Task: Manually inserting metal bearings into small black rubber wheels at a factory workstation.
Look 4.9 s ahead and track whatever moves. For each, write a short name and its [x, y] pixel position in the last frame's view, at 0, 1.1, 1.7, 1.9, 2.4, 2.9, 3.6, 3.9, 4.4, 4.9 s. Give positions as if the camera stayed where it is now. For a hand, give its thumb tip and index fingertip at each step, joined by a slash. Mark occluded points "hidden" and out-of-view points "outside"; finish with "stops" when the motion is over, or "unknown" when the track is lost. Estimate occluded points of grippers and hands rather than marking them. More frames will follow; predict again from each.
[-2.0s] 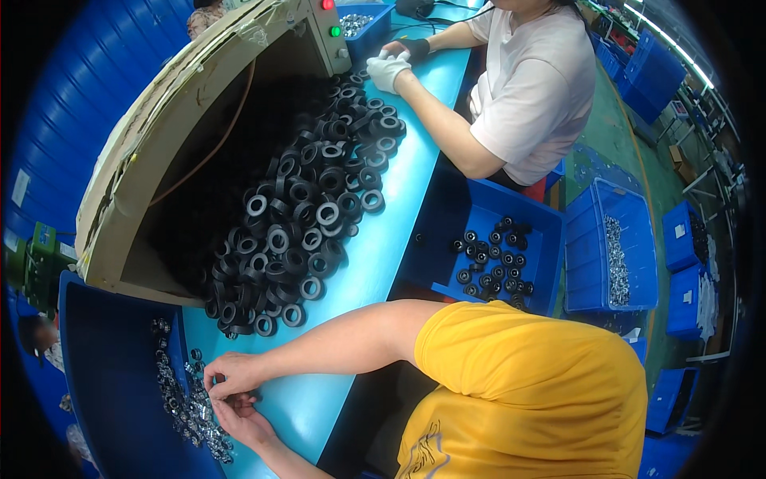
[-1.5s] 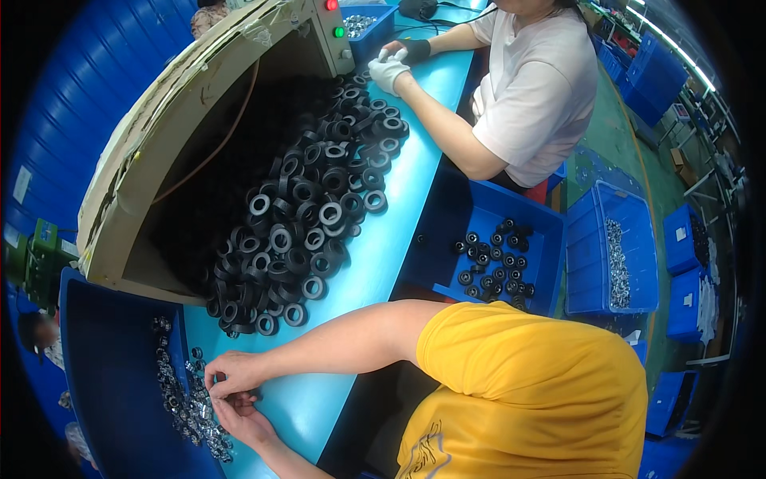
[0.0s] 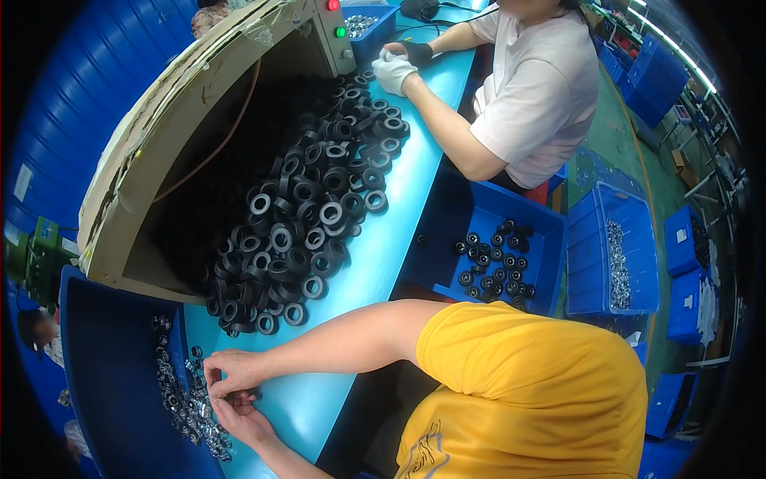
silver metal bearing: hidden [215, 391] [218, 394] [218, 395] [201, 364] [205, 368] [201, 364] [206, 381] [218, 392] hidden
right hand: [217, 397]/[216, 382] [223, 402]/[214, 388] [230, 400]/[211, 391] [230, 401]/[212, 389] [208, 376]/[200, 362] [213, 377]/[202, 362] [205, 365]/[197, 360] [212, 385]/[206, 377] [227, 398]/[214, 393] [218, 400]/[226, 393]

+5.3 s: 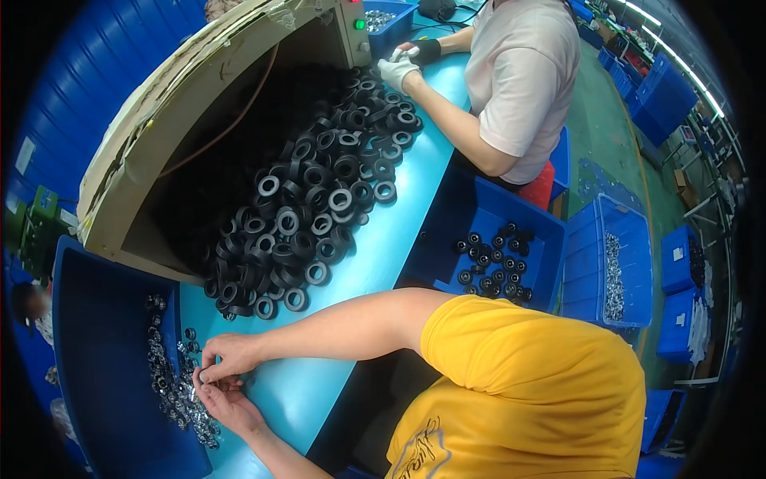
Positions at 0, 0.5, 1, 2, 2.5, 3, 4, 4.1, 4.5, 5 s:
black rubber wheel: [203, 376] [206, 376] [208, 369] stops

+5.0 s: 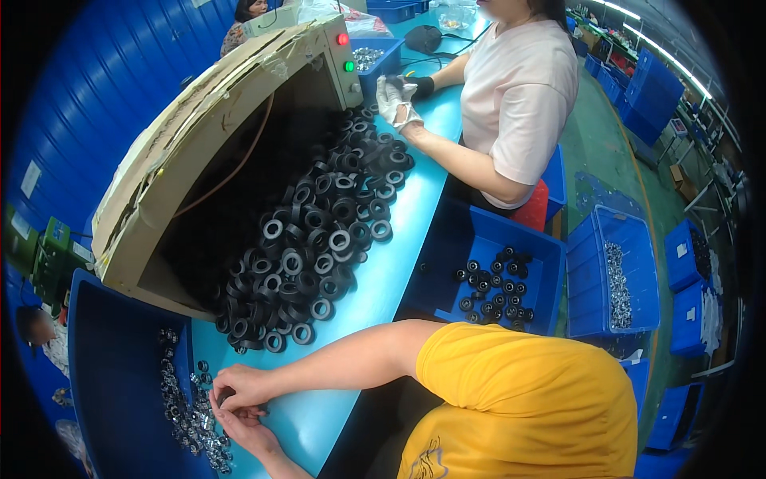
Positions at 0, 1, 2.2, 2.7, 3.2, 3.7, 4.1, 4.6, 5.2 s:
left hand: [214, 410]/[213, 390] [215, 407]/[210, 391] [219, 403]/[218, 390] [223, 404]/[223, 393] [230, 399]/[217, 389] [245, 392]/[217, 384] stops
right hand: [229, 411]/[226, 400] [221, 404]/[224, 401] [220, 399]/[222, 399] [230, 409]/[224, 407] [223, 396]/[222, 393] [234, 395]/[230, 386] [224, 391]/[224, 393] [230, 400]/[226, 392] [229, 398]/[226, 390]

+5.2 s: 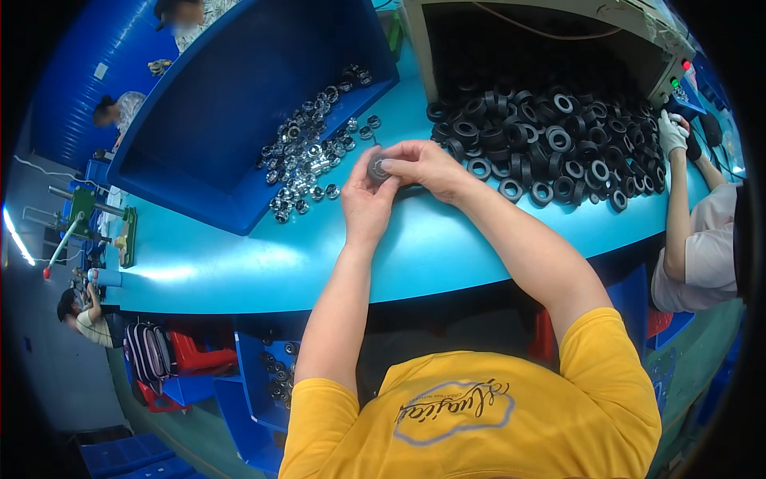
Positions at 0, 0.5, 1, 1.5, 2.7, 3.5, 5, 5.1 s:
black rubber wheel: [379, 168] [387, 166] [367, 172] stops
silver metal bearing: [381, 166] [389, 165] [374, 168] [360, 170] stops
left hand: [397, 176]/[380, 148] [399, 178]/[382, 149] [382, 178]/[368, 154] [369, 173]/[354, 150] [383, 177]/[362, 151] [369, 177]/[355, 151] [367, 172]/[363, 152] [369, 172]/[363, 152]
right hand: [380, 168]/[378, 160] [381, 171]/[383, 163] [365, 174]/[374, 165] [362, 173]/[362, 166] [371, 174]/[369, 166] [362, 179]/[365, 162] [371, 171]/[371, 164] [371, 172]/[371, 164]

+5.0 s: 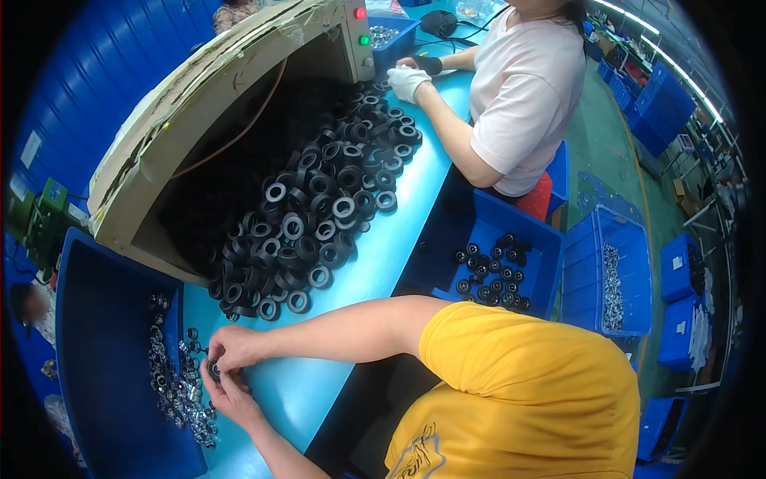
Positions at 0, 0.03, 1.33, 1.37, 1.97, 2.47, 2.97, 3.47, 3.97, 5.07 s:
left hand: [219, 370]/[206, 358] [220, 370]/[206, 358] [226, 369]/[201, 360] [226, 369]/[202, 360] [227, 367]/[201, 357] [232, 361]/[206, 350] [237, 362]/[211, 350] [234, 360]/[214, 346] [208, 367]/[196, 358] [228, 367]/[200, 353]
right hand: [220, 369]/[217, 362] [220, 370]/[217, 362] [222, 370]/[214, 363] [223, 370]/[215, 362] [223, 366]/[216, 361] [226, 358]/[215, 356] [226, 358]/[219, 354] [229, 358]/[223, 352] [326, 389]/[313, 384] [201, 358]/[193, 347]

